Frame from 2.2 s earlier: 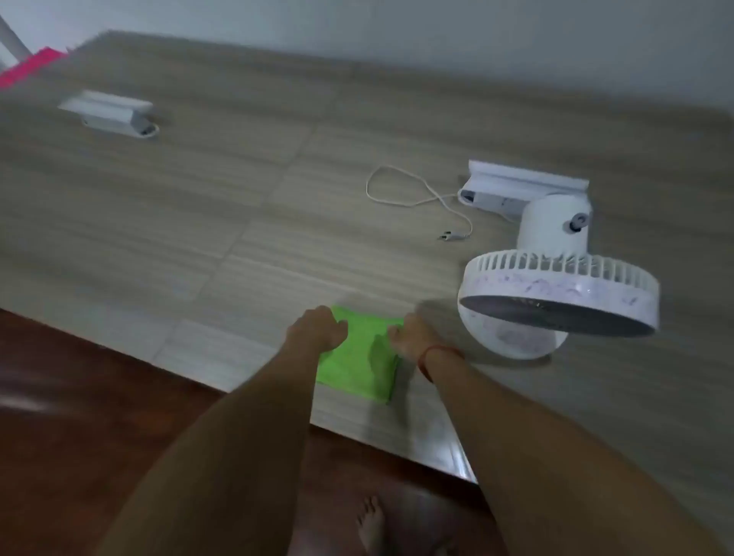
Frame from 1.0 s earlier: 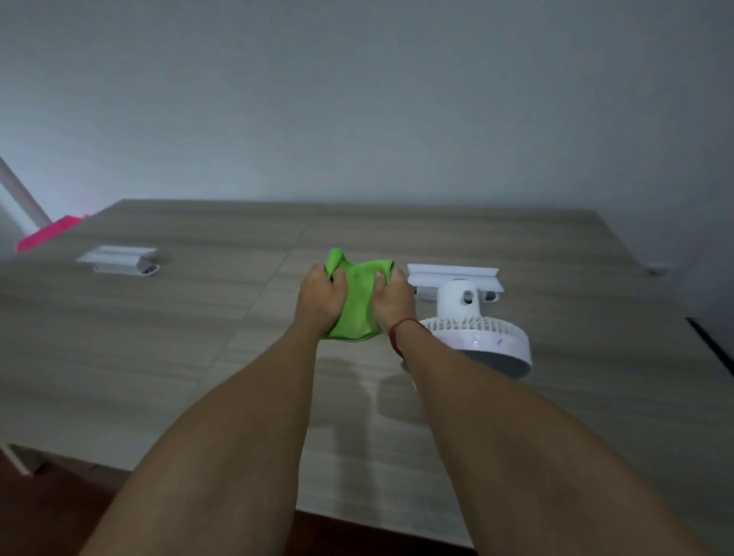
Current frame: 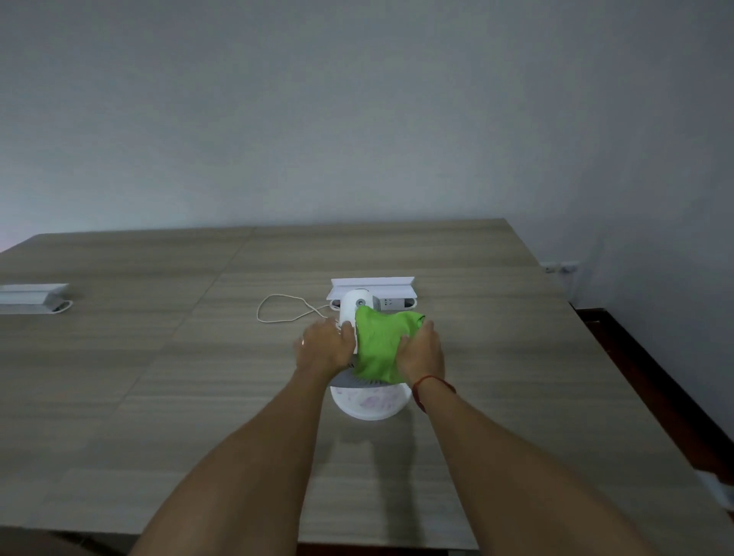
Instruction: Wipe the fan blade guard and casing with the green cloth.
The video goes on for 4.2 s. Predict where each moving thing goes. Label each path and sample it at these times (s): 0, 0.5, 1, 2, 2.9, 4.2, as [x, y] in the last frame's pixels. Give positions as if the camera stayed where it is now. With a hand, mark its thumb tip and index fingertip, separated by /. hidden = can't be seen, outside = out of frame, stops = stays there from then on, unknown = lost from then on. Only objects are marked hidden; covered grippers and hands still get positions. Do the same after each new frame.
green cloth: [383, 342] [371, 336] [399, 344] [403, 363] [375, 326] [329, 306]
white desk fan: [365, 358] [360, 353] [360, 342] [362, 339] [362, 342] [364, 336]
left hand: [344, 322]/[337, 326] [345, 315]/[332, 318] [346, 312]/[333, 313] [343, 298]/[334, 316] [365, 294]/[345, 321] [323, 306]/[324, 310]
right hand: [407, 337]/[423, 325] [365, 328]/[386, 318] [413, 333]/[409, 326] [410, 332]/[395, 340] [395, 319]/[398, 329] [388, 315]/[384, 323]

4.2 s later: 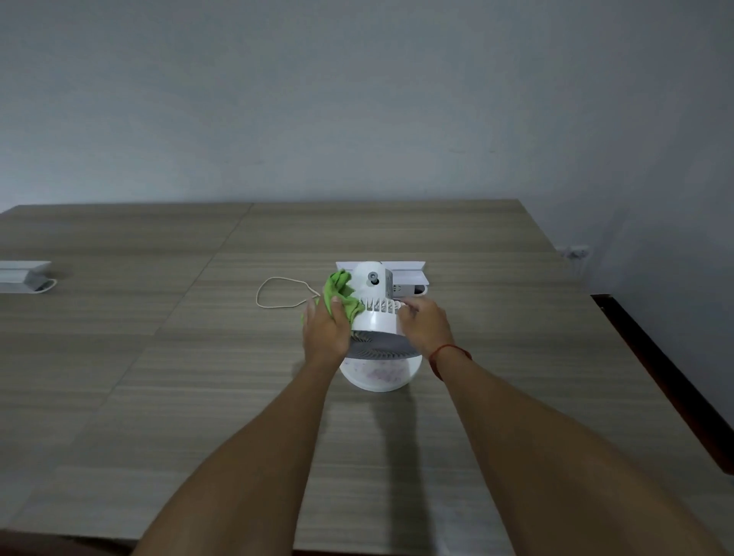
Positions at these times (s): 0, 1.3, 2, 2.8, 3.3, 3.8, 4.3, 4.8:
green cloth: [341, 297] [344, 306] [326, 340] [333, 291] [333, 345] [331, 291] [328, 339] [330, 291]
white desk fan: [376, 328] [377, 325] [371, 313] stops
left hand: [334, 298]/[334, 301] [349, 301]/[340, 283] [312, 308]/[329, 321] [323, 282]/[338, 287] [329, 316]/[349, 315] [317, 285]/[338, 297] [322, 306]/[345, 310] [323, 286]/[338, 289]
right hand: [407, 309]/[401, 317] [385, 289]/[387, 290] [390, 280]/[391, 299] [367, 279]/[377, 268] [374, 284]/[380, 282] [370, 282]/[377, 289] [373, 282]/[379, 284] [374, 279]/[381, 280]

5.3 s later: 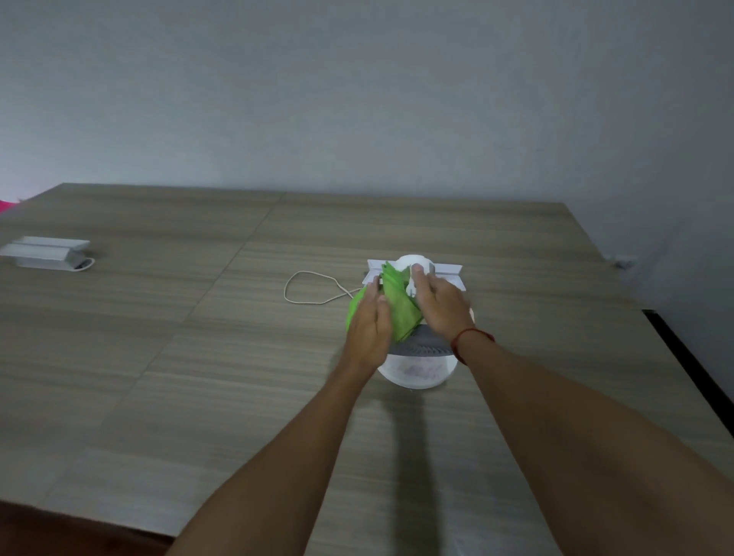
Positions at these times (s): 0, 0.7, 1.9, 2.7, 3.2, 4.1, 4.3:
green cloth: [392, 306] [385, 305] [449, 310] [465, 320] [470, 333] [442, 316] [446, 315]
left hand: [382, 298]/[378, 278] [366, 293]/[366, 303] [374, 298]/[384, 294] [395, 289]/[393, 276] [393, 285]/[396, 279] [432, 285]/[405, 289] [425, 286]/[410, 289]
right hand: [416, 267]/[408, 294] [410, 278]/[407, 289] [471, 298]/[476, 292] [483, 311]/[465, 314] [474, 306]/[463, 319] [448, 289]/[462, 302] [467, 306]/[468, 309]

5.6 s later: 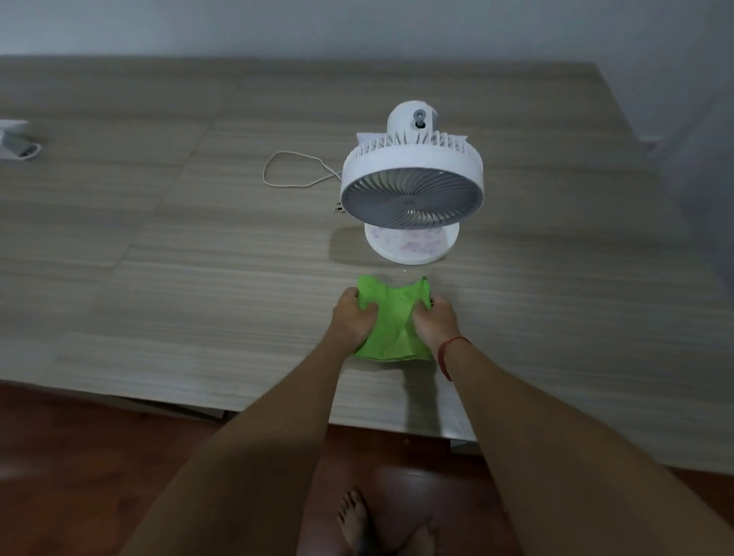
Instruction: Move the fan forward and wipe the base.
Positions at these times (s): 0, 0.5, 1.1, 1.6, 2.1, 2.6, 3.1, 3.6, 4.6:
green cloth: [393, 321] [395, 336] [400, 332] [397, 330] [399, 335] [399, 335] [399, 335] [399, 335] [400, 350]
white desk fan: [412, 188] [412, 188] [412, 188] [412, 188] [412, 188] [411, 189] [409, 189] [409, 239] [410, 281]
left hand: [375, 305]/[368, 299] [382, 335]/[375, 298] [388, 337]/[379, 310] [388, 337]/[378, 311] [376, 288]/[370, 288] [376, 235]/[363, 223] [374, 239]/[366, 222] [372, 291]/[360, 272] [373, 354]/[368, 344]
right hand: [417, 306]/[410, 308] [423, 332]/[421, 297] [413, 339]/[416, 312] [411, 337]/[414, 327] [420, 302]/[429, 279] [444, 237]/[460, 224] [440, 243]/[459, 224] [440, 287]/[461, 261] [420, 360]/[433, 358]

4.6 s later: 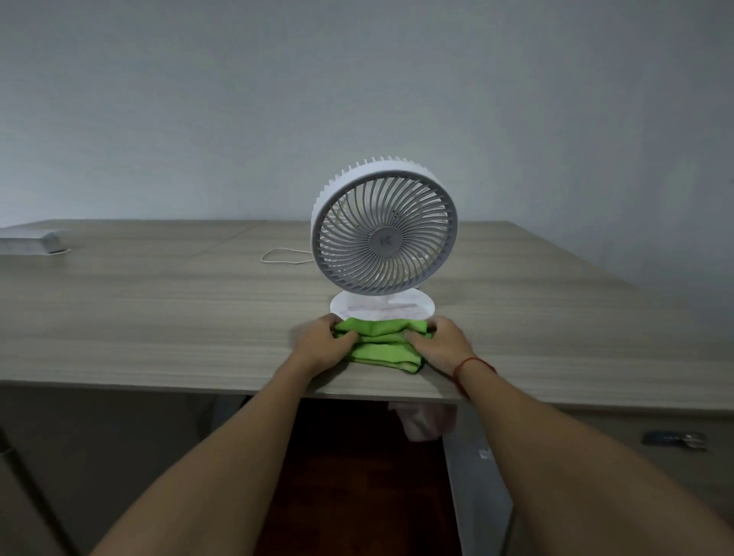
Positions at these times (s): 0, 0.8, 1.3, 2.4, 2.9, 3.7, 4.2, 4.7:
green cloth: [382, 343] [404, 333] [433, 325] [432, 324] [429, 324] [433, 318] [441, 317] [427, 322]
left hand: [354, 333]/[348, 332] [348, 313]/[331, 315] stops
right hand: [402, 333]/[415, 339] [379, 331]/[395, 304] [422, 312]/[426, 303] [413, 305]/[414, 297] [410, 326]/[404, 307] [406, 311]/[398, 305] [421, 306]/[422, 304] [395, 317]/[397, 319]

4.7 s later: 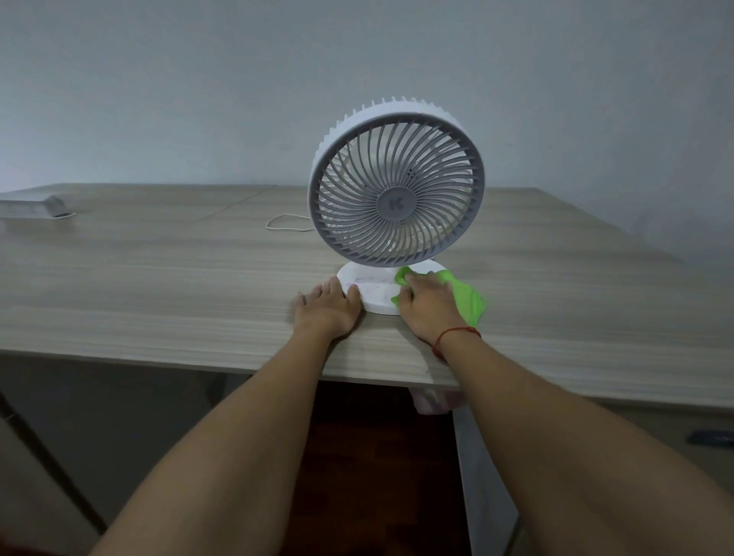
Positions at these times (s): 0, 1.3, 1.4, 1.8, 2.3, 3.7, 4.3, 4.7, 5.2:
green cloth: [442, 297] [448, 299] [446, 294] [419, 299] [437, 290] [377, 307] [353, 305] [339, 299] [340, 296]
left hand: [352, 286]/[335, 283] [351, 286]/[336, 288] [350, 286]/[334, 288] [352, 286]/[335, 288] [353, 285]/[336, 283] [347, 276]/[330, 279] [399, 293]/[381, 278] [377, 290]/[368, 275] [371, 281]/[365, 278]
right hand: [406, 291]/[408, 293] [433, 294]/[431, 284] [426, 290]/[425, 287] [399, 307]/[392, 287] [414, 289]/[411, 278] [399, 284]/[409, 282] [424, 296]/[421, 292] [420, 297]/[420, 291] [422, 295]/[421, 284]

